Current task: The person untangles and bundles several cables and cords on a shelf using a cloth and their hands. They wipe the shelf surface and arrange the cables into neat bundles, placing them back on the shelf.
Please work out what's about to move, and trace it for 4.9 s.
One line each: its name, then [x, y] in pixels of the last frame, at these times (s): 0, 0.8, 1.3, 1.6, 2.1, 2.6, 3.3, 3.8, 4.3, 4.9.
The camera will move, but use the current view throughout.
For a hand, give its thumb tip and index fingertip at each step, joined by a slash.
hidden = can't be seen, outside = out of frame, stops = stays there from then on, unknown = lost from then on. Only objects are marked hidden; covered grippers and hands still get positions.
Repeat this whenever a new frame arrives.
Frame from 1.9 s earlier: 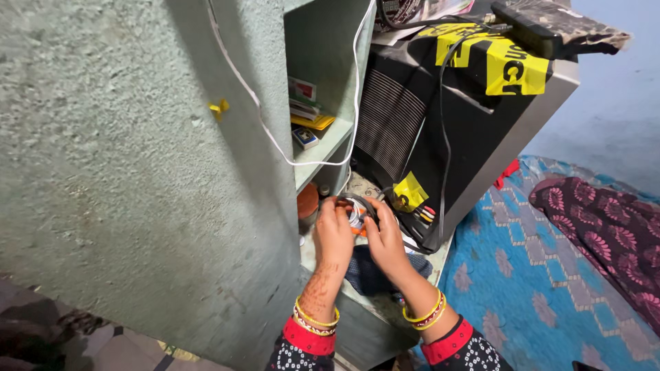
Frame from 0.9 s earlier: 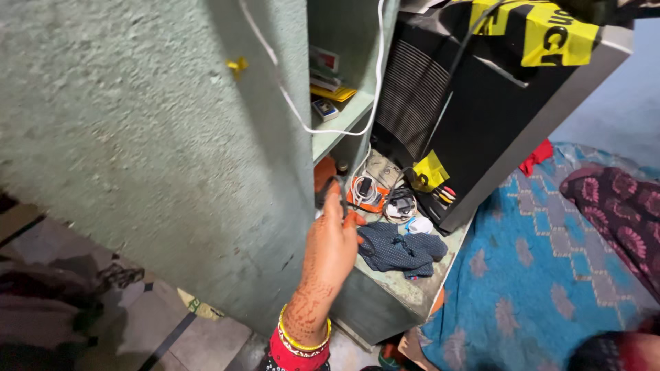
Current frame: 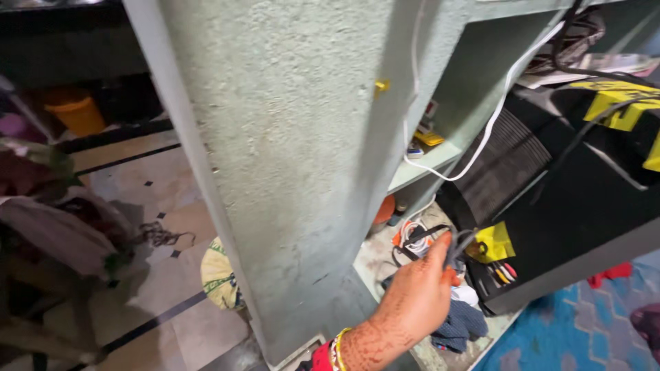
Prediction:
black power cord: [456, 245] [463, 240] [434, 287] [437, 274] [452, 277] [473, 240] [467, 212] [513, 183] [490, 142] [481, 168]
left hand: [447, 273]/[444, 234] [453, 259]/[460, 247] [440, 326]/[440, 324] [434, 314]/[433, 306] [447, 311]/[440, 269] [430, 250]/[434, 237] [447, 224]/[453, 217] [458, 191]/[455, 178] [444, 174]/[440, 166] [446, 170]/[441, 164]
right hand: [522, 264]/[532, 233] [452, 288]/[426, 281] [457, 255]/[440, 254] [433, 292]/[438, 266] [459, 289]/[462, 276] [481, 256]/[476, 250] [454, 236]/[459, 223] [483, 199]/[488, 191] [467, 157]/[467, 155] [433, 158]/[440, 152]

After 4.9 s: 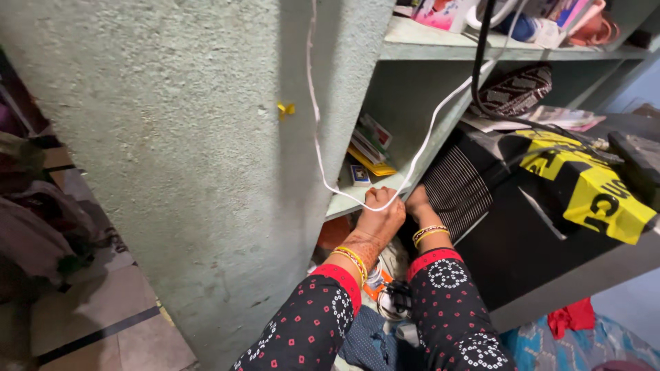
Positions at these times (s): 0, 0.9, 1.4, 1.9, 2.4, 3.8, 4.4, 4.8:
black power cord: [425, 207] [410, 244] stops
black charger with white cable: [375, 274] [389, 256] [397, 246] [379, 291] [382, 313] [364, 286] [349, 279] [367, 330]
left hand: [392, 205]/[388, 198] [393, 209]/[390, 195] [392, 213]/[392, 194] [383, 274]/[387, 263] [379, 316]/[385, 282] [366, 296]/[368, 259] [354, 276]/[349, 249] [363, 321]/[376, 291]
right hand: [393, 191]/[401, 185] [352, 250]/[367, 251] [365, 261]/[375, 251] [376, 306]/[397, 273] [376, 334]/[397, 299] [376, 349]/[366, 352] outside [415, 349]/[408, 341]

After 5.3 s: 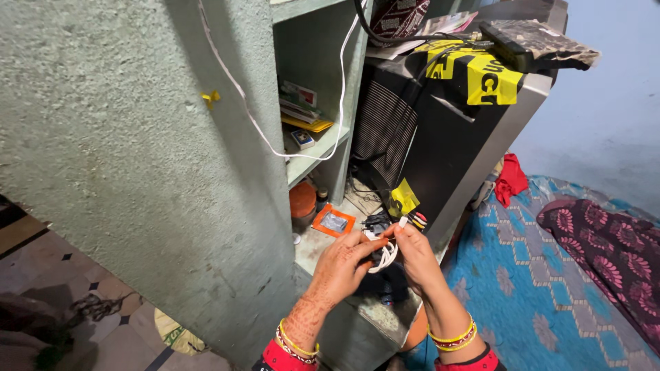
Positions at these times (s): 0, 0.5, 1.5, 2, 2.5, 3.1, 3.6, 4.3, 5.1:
black charger with white cable: [379, 253] [376, 253] [366, 236] [363, 235] [366, 237] [371, 241] [364, 237] [363, 237] [358, 235]
left hand: [368, 265]/[383, 240] [367, 262]/[375, 235] [371, 248]/[356, 214] [374, 250]/[353, 213] [374, 252]/[356, 214] [371, 251]/[362, 218] [361, 237]/[350, 212] [361, 232]/[356, 217] [358, 226]/[356, 220]
right hand: [398, 228]/[385, 235] [401, 249]/[390, 244] [397, 239]/[399, 234] [383, 253]/[381, 241] [387, 248]/[385, 241] [391, 248]/[393, 244] [388, 252]/[385, 240] [366, 262]/[377, 230] [388, 271]/[391, 230]

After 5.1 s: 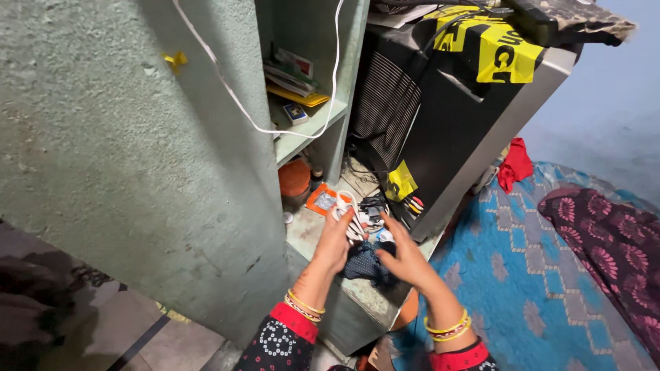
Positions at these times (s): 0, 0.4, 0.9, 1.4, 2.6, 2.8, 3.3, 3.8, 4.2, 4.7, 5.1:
black charger with white cable: [350, 218] [345, 215] [364, 215] [372, 220] [382, 215] [382, 216] [351, 212] [343, 215] [358, 219] [357, 212] [340, 221]
dark blue dotted cloth: [368, 263] [377, 265] [387, 261] [397, 261] [390, 287] [388, 284] [383, 248] [373, 239] [377, 248] [387, 226] [363, 256]
left hand: [350, 209]/[349, 203] [338, 202]/[343, 196] [359, 213]/[360, 199] [368, 210]/[372, 200] [364, 211]/[374, 192] [365, 210]/[369, 194] [340, 202]/[348, 195] [328, 204]/[347, 200] [344, 204]/[360, 196] [367, 207]/[368, 204] [332, 205]/[339, 206]
right hand: [378, 257]/[384, 215] [399, 253]/[402, 245] [376, 201]/[380, 199] [383, 195]/[388, 193] [381, 224]/[377, 208] [374, 228]/[376, 210] [369, 250]/[385, 216] [365, 244]/[370, 217] [370, 227]/[360, 216] [371, 231]/[376, 211] [371, 265]/[364, 231]

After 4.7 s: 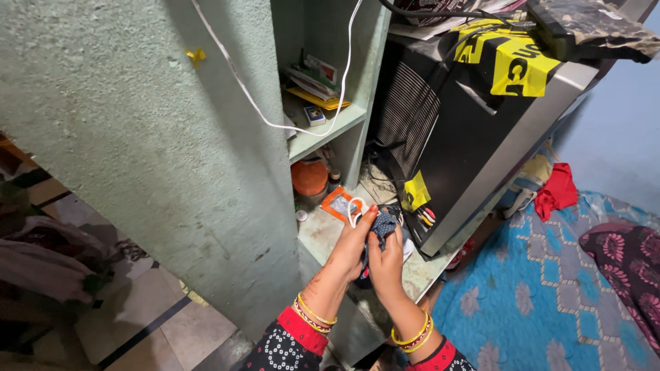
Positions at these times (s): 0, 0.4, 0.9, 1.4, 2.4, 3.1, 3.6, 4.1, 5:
black charger with white cable: [360, 214] [344, 222] [337, 260] [345, 211] [366, 201] [354, 204] stops
dark blue dotted cloth: [383, 229] [357, 255] [362, 285] [360, 271] stops
black charger with black cable: [386, 216] [386, 216] [386, 216] [386, 216] [386, 216] [386, 216] [386, 216] [375, 213] [359, 204]
left hand: [370, 210]/[373, 208] [337, 206]/[345, 208] [347, 238]/[348, 246] [356, 219]/[343, 206] [369, 214]/[360, 195] [325, 192]/[331, 175] [297, 188]/[297, 167] [298, 175]/[306, 150] [315, 166]/[309, 154]
right hand: [371, 234]/[379, 216] [369, 268]/[365, 234] [400, 321]/[376, 297] [388, 302]/[386, 292] [385, 300]/[385, 291] [389, 297]/[385, 287] [378, 251]/[381, 232] [382, 231]/[374, 200] [368, 221]/[359, 185]

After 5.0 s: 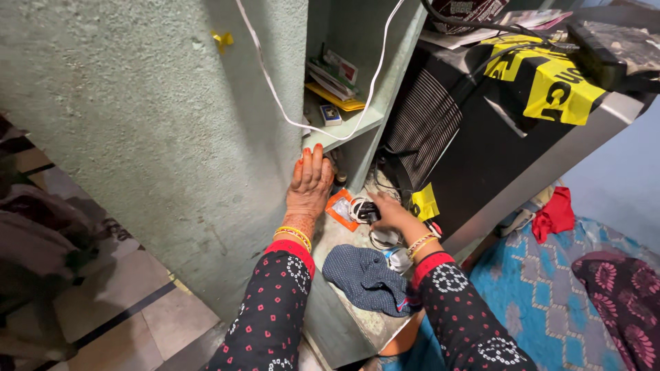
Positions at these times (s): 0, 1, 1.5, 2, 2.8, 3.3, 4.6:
black charger with white cable: [358, 209] [358, 209] [358, 209] [358, 209] [358, 209] [363, 210] [347, 216]
white charger with coiled cable: [384, 237] [384, 237] [384, 237] [384, 237] [384, 237] [386, 232] [367, 224]
white charger with wrapped cable: [400, 260] [404, 253] [401, 254] [395, 220] [399, 221] [399, 223] [379, 209]
left hand: [328, 168]/[324, 155] [328, 171]/[326, 160] [327, 170]/[325, 158] [328, 171]/[326, 159] [338, 185]/[337, 161] [366, 221]/[360, 191] [351, 228]/[341, 204]
right hand: [373, 229]/[368, 191] [385, 279]/[398, 256] [391, 282]/[399, 251] [379, 239]/[397, 215] [400, 245]/[414, 229] [387, 237]/[413, 220] [380, 228]/[389, 202]

